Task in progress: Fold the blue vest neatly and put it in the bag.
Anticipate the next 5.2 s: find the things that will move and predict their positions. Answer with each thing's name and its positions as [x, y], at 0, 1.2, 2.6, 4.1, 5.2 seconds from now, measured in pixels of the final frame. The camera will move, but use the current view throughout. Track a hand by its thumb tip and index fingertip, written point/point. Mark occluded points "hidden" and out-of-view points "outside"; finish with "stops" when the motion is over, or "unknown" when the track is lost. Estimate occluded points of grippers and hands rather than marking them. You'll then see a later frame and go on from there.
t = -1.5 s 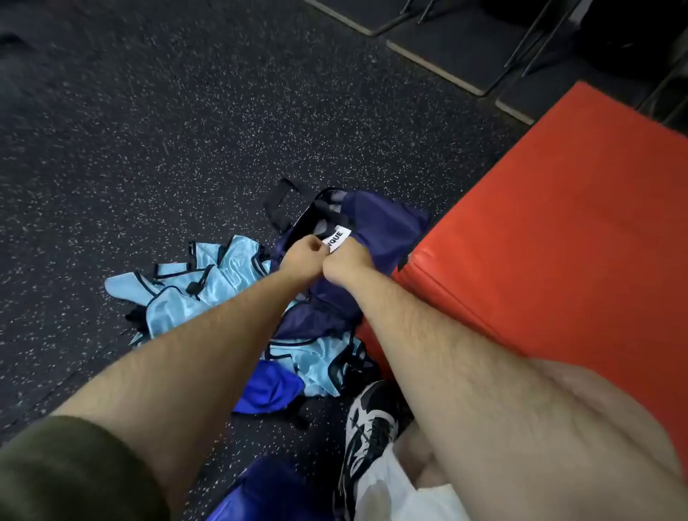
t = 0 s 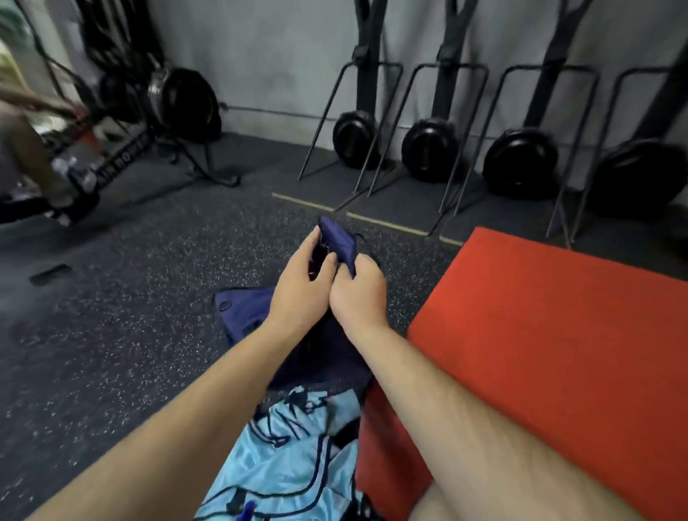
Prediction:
navy duffel bag: [306, 328] outside outside outside outside
left hand: [335, 255]/[321, 224] outside/[659, 339] outside outside outside
right hand: [343, 264]/[335, 267] outside outside unknown

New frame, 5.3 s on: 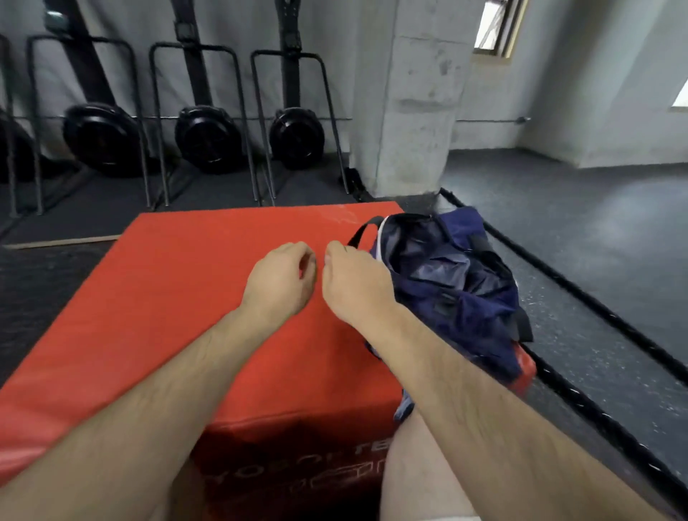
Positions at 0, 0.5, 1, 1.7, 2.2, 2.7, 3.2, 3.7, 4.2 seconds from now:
light blue vest with black trim: hidden hidden outside outside outside outside outside [190, 297] [185, 317]
left hand: [308, 261]/[307, 266] outside outside outside outside outside outside [222, 252]/[218, 241] [252, 267]/[258, 253]
right hand: [324, 259]/[326, 253] outside outside outside outside outside [84, 35]/[48, 29] [253, 242]/[257, 251] [257, 266]/[251, 262]

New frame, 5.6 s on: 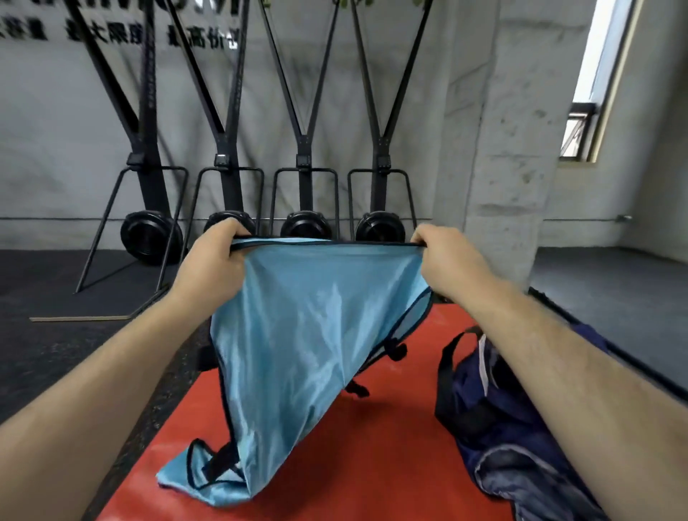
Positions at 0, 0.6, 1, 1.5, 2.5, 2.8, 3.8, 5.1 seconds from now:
light blue vest with black trim: [301, 338] [331, 365] [331, 369] [332, 378] [335, 275] [325, 275] [312, 374] [310, 433]
left hand: [238, 251]/[249, 246] [295, 301]/[279, 267] [244, 285]/[265, 285] [243, 304]/[261, 306] [251, 232]/[260, 224] [247, 268]/[254, 255] [253, 410]/[264, 395] [231, 508]/[227, 503]
right hand: [436, 256]/[411, 248] [414, 287]/[405, 271] [419, 291]/[406, 292] [446, 307]/[429, 311] [419, 231]/[406, 215] [418, 275]/[402, 256] [374, 405]/[361, 392] [405, 487]/[408, 485]

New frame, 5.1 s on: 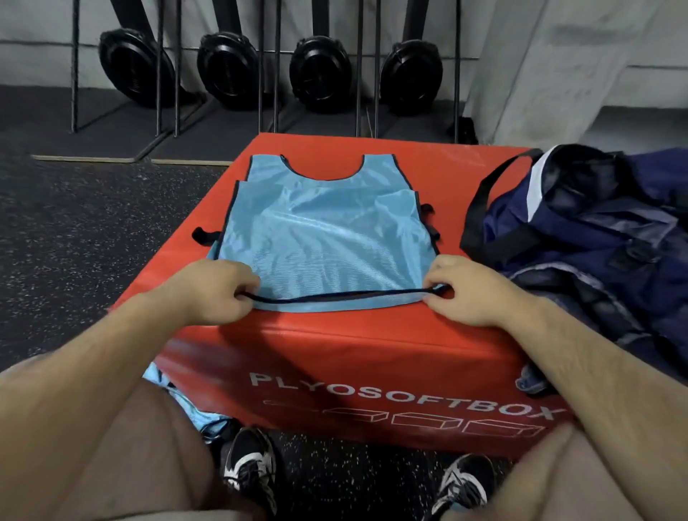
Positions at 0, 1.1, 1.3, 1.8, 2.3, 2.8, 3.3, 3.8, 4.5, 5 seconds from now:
light blue vest with black trim: [325, 236] [329, 235] [332, 234] [326, 236] [329, 235] [329, 235] [312, 243] [320, 249] stops
left hand: [243, 301]/[239, 298] [422, 252]/[419, 234] [426, 248]/[418, 233] [426, 223]/[419, 207] [391, 228]/[382, 211] [281, 239]/[267, 216] [201, 273]/[198, 268] [205, 230]/[208, 221] [207, 205]/[207, 191] [264, 210]/[261, 202]
right hand: [423, 298]/[426, 297] [440, 250]/[432, 233] [460, 225]/[450, 218] [431, 230]/[424, 222] [421, 240]/[422, 219] [287, 240]/[284, 215] [211, 307]/[225, 301] [248, 240]/[244, 227] [243, 224]/[252, 205] [290, 221]/[301, 202]

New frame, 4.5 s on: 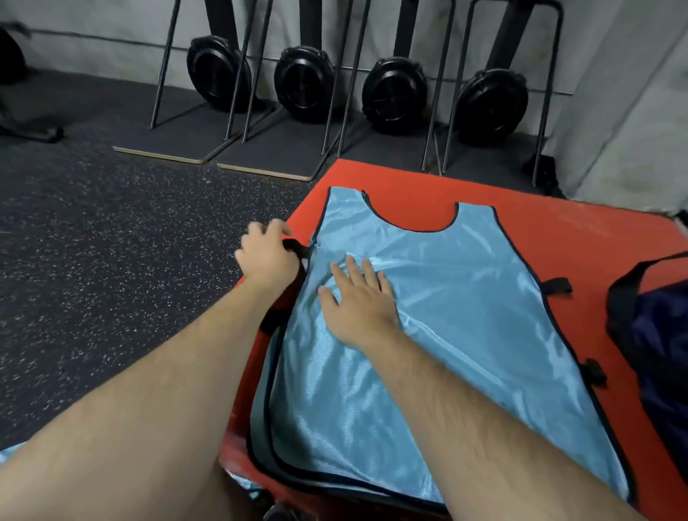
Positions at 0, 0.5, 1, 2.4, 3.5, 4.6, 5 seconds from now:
light blue vest with black trim: [425, 338] [418, 335] [418, 335] [418, 335] [420, 335] [423, 328] [430, 309]
left hand: [284, 252]/[287, 235] [348, 267]/[342, 252] [421, 265]/[406, 244] [460, 511]/[434, 427] [317, 471]/[336, 448] [288, 472]/[295, 449] [278, 373]/[284, 369]
right hand: [325, 286]/[335, 258] [381, 289]/[393, 263] [445, 279]/[451, 254] [469, 505]/[454, 440] [530, 517]/[539, 480] outside/[595, 513] outside/[667, 407]

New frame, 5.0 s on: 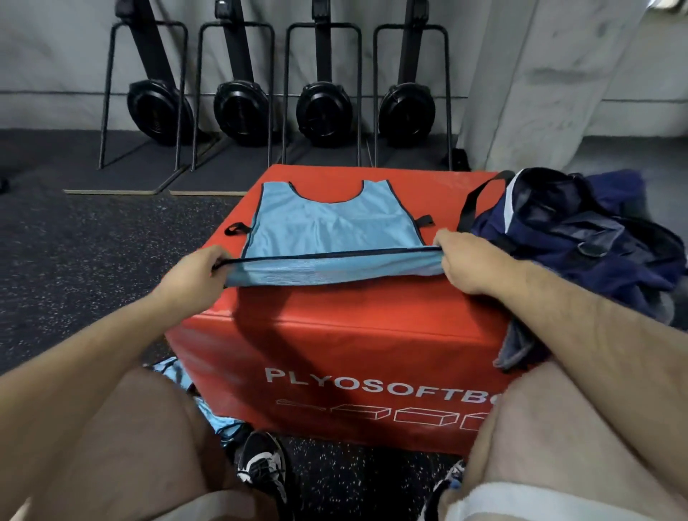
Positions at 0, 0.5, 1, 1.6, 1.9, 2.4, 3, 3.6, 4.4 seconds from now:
light blue vest with black trim: [331, 238] [328, 224] [327, 262] [331, 261] [328, 272] [327, 266] [324, 207] [326, 222] [335, 241]
left hand: [225, 267]/[229, 266] [218, 218]/[220, 222] [222, 198]/[220, 204] [246, 187]/[245, 194] [254, 199]/[253, 199] [262, 192]/[263, 195] [213, 117]/[212, 116] [223, 111]/[228, 110] [256, 271]/[260, 263]
right hand: [450, 256]/[442, 248] [436, 211]/[433, 219] [434, 207]/[435, 214] [397, 183]/[396, 189] [393, 199]/[390, 202] [398, 195]/[389, 197] [427, 115]/[426, 112] [435, 122]/[429, 107] [415, 269]/[402, 259]

